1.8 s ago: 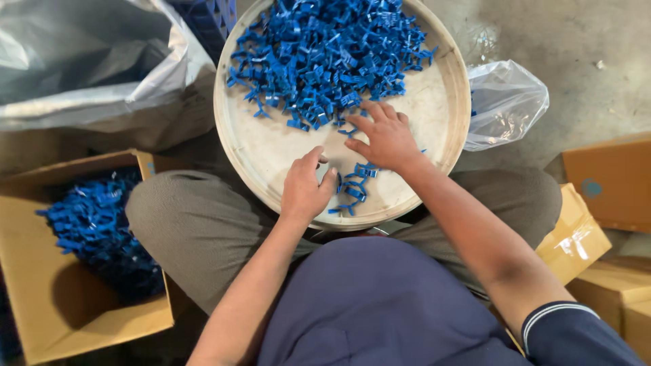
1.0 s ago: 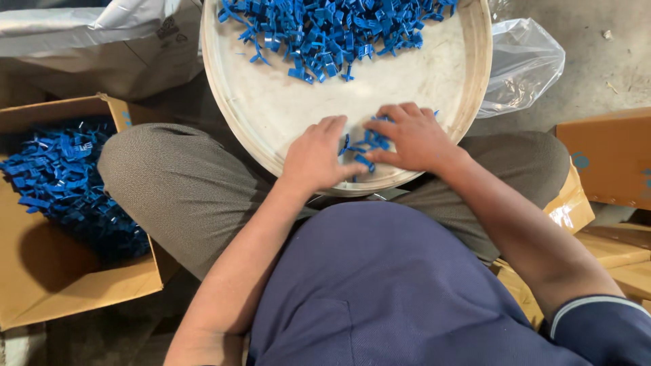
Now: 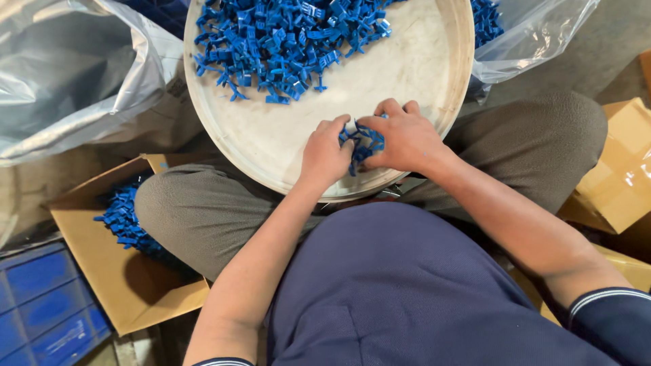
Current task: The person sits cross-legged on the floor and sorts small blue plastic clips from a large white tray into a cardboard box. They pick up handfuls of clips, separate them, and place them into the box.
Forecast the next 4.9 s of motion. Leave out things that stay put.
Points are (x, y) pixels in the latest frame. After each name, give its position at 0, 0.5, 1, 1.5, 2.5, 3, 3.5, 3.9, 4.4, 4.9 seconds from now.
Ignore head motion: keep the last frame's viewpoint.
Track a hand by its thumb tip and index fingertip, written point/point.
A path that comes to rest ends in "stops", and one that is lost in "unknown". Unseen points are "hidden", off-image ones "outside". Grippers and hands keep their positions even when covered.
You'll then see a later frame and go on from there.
handful of blue plastic clips: (361, 142) (364, 143) (357, 154) (352, 121) (410, 86) outside hidden hidden hidden hidden
left hand: (348, 146)/(348, 119) (340, 180)/(337, 127) (351, 180)/(342, 129) (344, 146)/(343, 109) (382, 112)/(390, 34) (302, 154)/(299, 134) (312, 158)/(307, 141) (323, 153)/(313, 134) (334, 160)/(322, 138) (302, 151)/(289, 132)
right hand: (367, 168)/(360, 124) (382, 169)/(373, 101) (376, 173)/(354, 122) (353, 154)/(351, 99) (443, 43)/(406, 48) outside (356, 90)/(366, 58) (364, 148)/(360, 140) (475, 13)/outside (289, 133)/(265, 98)

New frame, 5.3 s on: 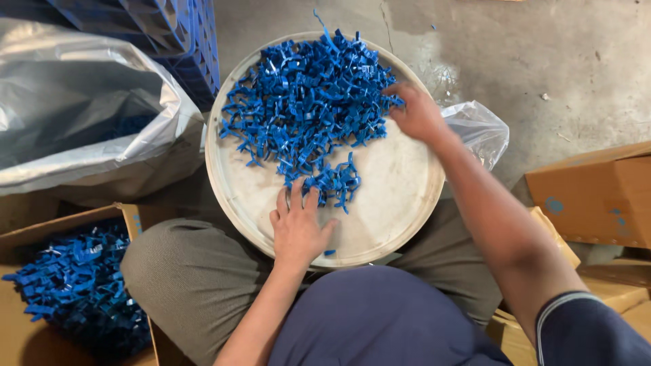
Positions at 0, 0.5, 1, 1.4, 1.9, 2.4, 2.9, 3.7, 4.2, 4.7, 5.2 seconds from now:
large round white tray: (325, 149) (325, 149) (325, 149) (325, 149) (325, 149) (325, 149) (325, 149) (323, 143) (324, 130) (322, 109) (341, 84)
left hand: (332, 226)/(313, 191) (340, 229)/(326, 186) (297, 207)/(286, 176) (341, 214)/(340, 194) (308, 198)/(313, 186) (310, 215)/(294, 190) (307, 211)/(285, 185) (291, 209)/(240, 204) (288, 209)/(238, 197) (281, 187)/(224, 179) (238, 232)/(187, 212)
right hand: (391, 116)/(385, 99) (340, 192)/(335, 156) (374, 108)/(375, 93) (366, 109)/(372, 84) (319, 198)/(342, 154) (334, 189)/(325, 171) (367, 200)/(370, 186) (403, 167)/(412, 147) (401, 170)/(414, 147) (401, 165)/(433, 148) (366, 164)/(386, 121)

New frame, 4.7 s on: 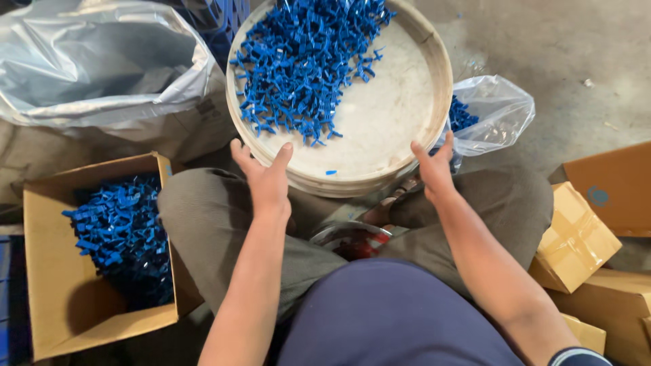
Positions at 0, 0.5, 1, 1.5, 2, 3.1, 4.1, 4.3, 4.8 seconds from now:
large round white tray: (339, 86) (357, 62) (357, 62) (357, 62) (357, 62) (357, 62) (357, 62) (336, 61) (341, 77)
left hand: (289, 149)/(240, 141) (243, 178)/(199, 154) (186, 166)/(150, 155) (242, 183)/(203, 162) (238, 184)/(202, 165) (343, 179)/(330, 190) (357, 196)/(353, 171) (340, 167)/(333, 143) (322, 179)/(314, 163)
right hand: (413, 143)/(450, 129) (378, 141)/(401, 99) (377, 115)/(392, 82) (379, 124)/(387, 94) unknown

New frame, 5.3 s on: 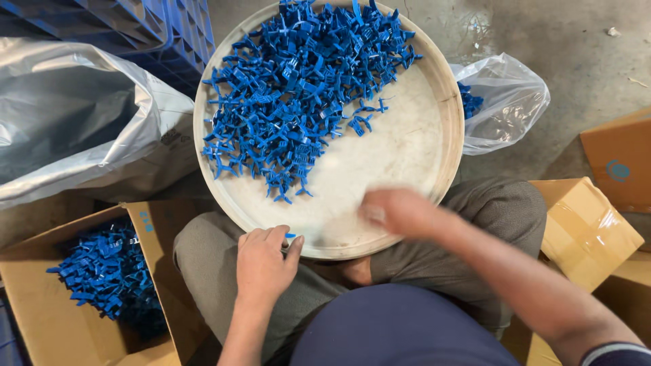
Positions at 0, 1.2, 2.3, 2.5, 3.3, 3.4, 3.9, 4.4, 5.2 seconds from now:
small bunch of blue plastic clips: hidden hidden (265, 226) (264, 225) hidden hidden hidden hidden (293, 218)
interlocked blue plastic clips: (360, 122) (344, 183) (433, 134) stops
blue three-pronged clip: hidden hidden hidden hidden (360, 180) (377, 171) (385, 161) stops
blue three-pronged clip: hidden hidden hidden hidden (343, 188) (343, 188) (337, 181) (356, 203) (389, 172)
left hand: (300, 238)/(288, 231) (335, 194)/(319, 175) (250, 210)/(262, 195) (249, 208)/(259, 193) (310, 206)/(306, 195) (309, 207)/(305, 195) (316, 204)/(311, 193) (306, 196)/(307, 196) (291, 196)/(291, 194)
right hand: (365, 216)/(363, 208) (374, 175)/(374, 162) (318, 184)/(311, 162) (317, 205)/(307, 182) (365, 182)/(365, 171) (382, 169)/(383, 159) (339, 186)/(346, 184) (347, 201)/(353, 197) (340, 202)/(333, 191)

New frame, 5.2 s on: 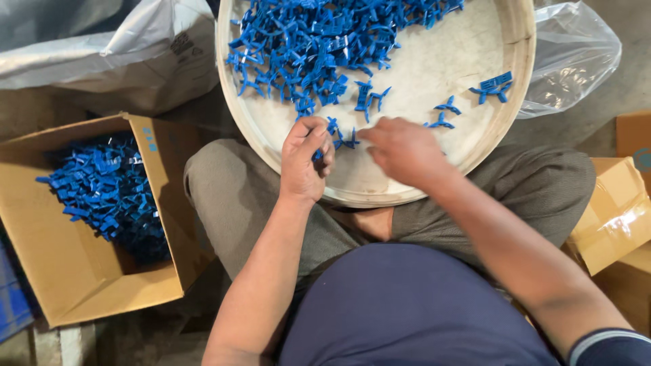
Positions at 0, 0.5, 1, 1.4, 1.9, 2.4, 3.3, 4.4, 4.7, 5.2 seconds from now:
small bunch of blue plastic clips: (318, 155) (324, 158) (315, 152) (321, 155) (324, 156) (315, 153) (362, 142) (302, 133) (317, 132) (299, 122)
blue three-pronged clip: (352, 139) (386, 153) hidden hidden hidden hidden hidden hidden hidden hidden
left hand: (321, 129)/(321, 127) (331, 132)/(333, 129) (314, 125)/(320, 130) (322, 131)/(326, 136) (322, 129)/(330, 126) (312, 128)/(318, 127) (371, 147)/(372, 147) (290, 100)/(294, 97) (319, 105)/(316, 97) (284, 94)/(293, 92)
right hand: (372, 147)/(366, 133) (382, 158)/(389, 151) (360, 115)/(369, 97) (396, 106)/(402, 91) (361, 141)/(369, 125) (372, 126)/(370, 99) (393, 154)/(385, 138) (364, 144)/(361, 121) (382, 134)/(385, 126) (384, 149)/(376, 134)

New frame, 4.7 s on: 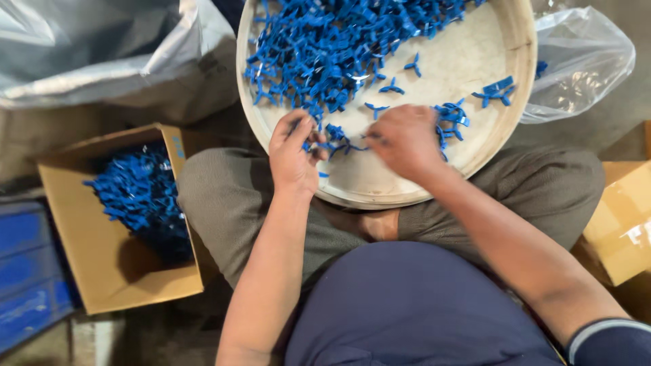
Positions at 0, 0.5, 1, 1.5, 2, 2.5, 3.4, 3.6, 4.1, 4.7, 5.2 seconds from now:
small bunch of blue plastic clips: (306, 145) (284, 137) (303, 145) (289, 151) (293, 143) (308, 145) (318, 147) (334, 133) (324, 146) (354, 164) (336, 147)
left hand: (305, 120)/(303, 114) (268, 113)/(276, 110) (278, 119)/(295, 121) (271, 118)/(277, 116) (277, 113)/(286, 111) (299, 114)/(303, 112) (319, 116)/(322, 122) (353, 126)/(352, 134) (329, 120)/(329, 119) (363, 138)/(362, 140) (346, 120)/(347, 123)
right hand: (370, 143)/(373, 135) (373, 157)/(364, 143) (324, 146)/(321, 123) (334, 137)/(337, 132) (340, 157)/(336, 139) (409, 136)/(408, 123) (345, 146)/(352, 140) (354, 150)/(363, 146) (389, 153)/(404, 145) (388, 157)/(397, 152) (399, 153)/(409, 150)

